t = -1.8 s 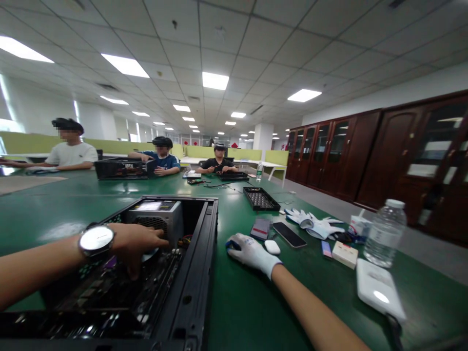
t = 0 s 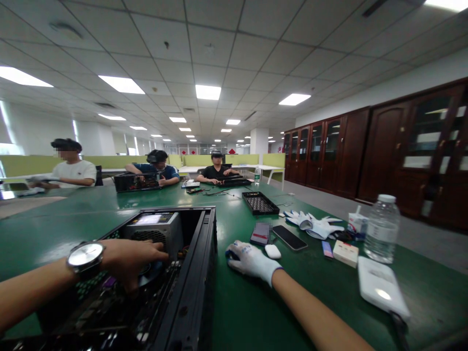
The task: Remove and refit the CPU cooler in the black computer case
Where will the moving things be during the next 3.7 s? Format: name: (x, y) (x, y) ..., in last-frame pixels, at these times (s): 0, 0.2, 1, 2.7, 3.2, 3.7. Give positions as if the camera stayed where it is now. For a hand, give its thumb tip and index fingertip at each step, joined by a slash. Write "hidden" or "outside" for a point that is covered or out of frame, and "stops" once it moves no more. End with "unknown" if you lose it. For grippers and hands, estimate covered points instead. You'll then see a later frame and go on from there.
left hand: (126, 296)/(169, 266) (126, 294)/(169, 264) (130, 295)/(173, 261) (127, 295)/(170, 258) stops

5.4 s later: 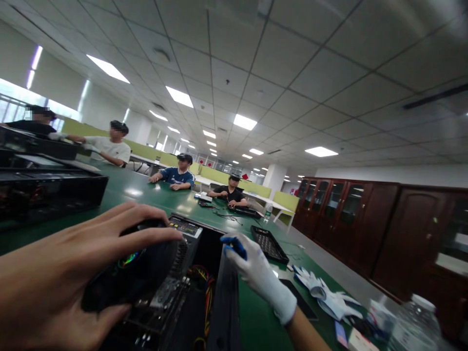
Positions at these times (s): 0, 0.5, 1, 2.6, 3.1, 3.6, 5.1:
black computer case: (186, 292) (190, 280) (190, 280) (202, 232) (200, 223) stops
round black CPU cooler with fan: (135, 265) (150, 260) (159, 257) hidden hidden hidden hidden

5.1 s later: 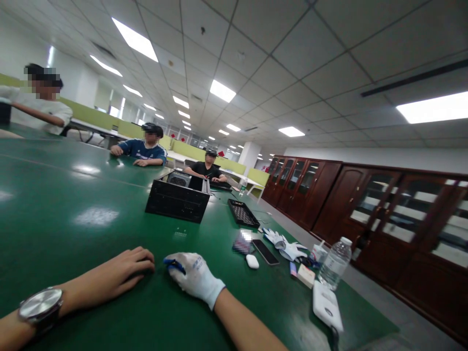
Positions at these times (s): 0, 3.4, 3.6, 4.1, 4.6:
left hand: (140, 275)/(156, 274) (103, 276)/(163, 258) (106, 270)/(166, 258) (105, 279)/(155, 266) (107, 282)/(162, 255)
right hand: (167, 270)/(163, 260) (204, 247)/(202, 242) (204, 250)/(202, 243) (207, 251)/(203, 243) (215, 233)/(213, 231)

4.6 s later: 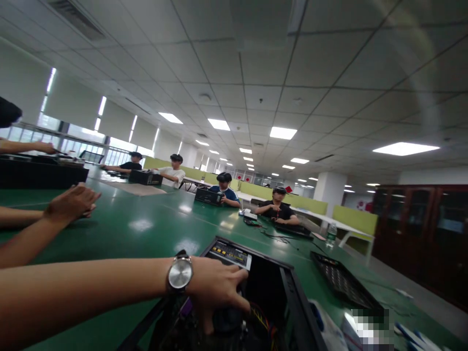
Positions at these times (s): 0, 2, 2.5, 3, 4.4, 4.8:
black computer case: (234, 307) (234, 307) (234, 307) hidden (258, 241) (258, 241)
left hand: (211, 327)/(251, 315) (198, 321)/(242, 330) unknown

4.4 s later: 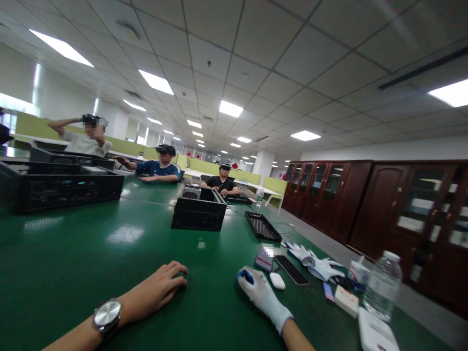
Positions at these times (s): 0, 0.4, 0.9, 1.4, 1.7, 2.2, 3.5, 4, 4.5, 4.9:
right hand: (240, 276)/(239, 274) (240, 279)/(238, 276) (240, 279)/(238, 275) (240, 278)/(237, 276) (240, 279)/(237, 276) (241, 281)/(237, 276) (244, 287)/(236, 278) (241, 286)/(237, 280) stops

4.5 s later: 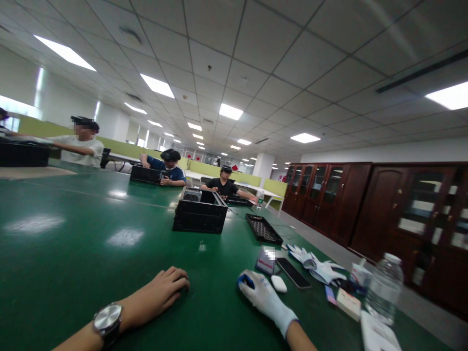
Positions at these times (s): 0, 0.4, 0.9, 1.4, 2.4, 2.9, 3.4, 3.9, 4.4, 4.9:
right hand: (240, 289)/(238, 282) (241, 291)/(238, 285) (241, 291)/(237, 285) (240, 293)/(237, 285) (240, 289)/(237, 284) (240, 293)/(236, 288) (240, 291)/(237, 282) (240, 294)/(237, 283) (240, 297)/(237, 283) (240, 300)/(237, 283)

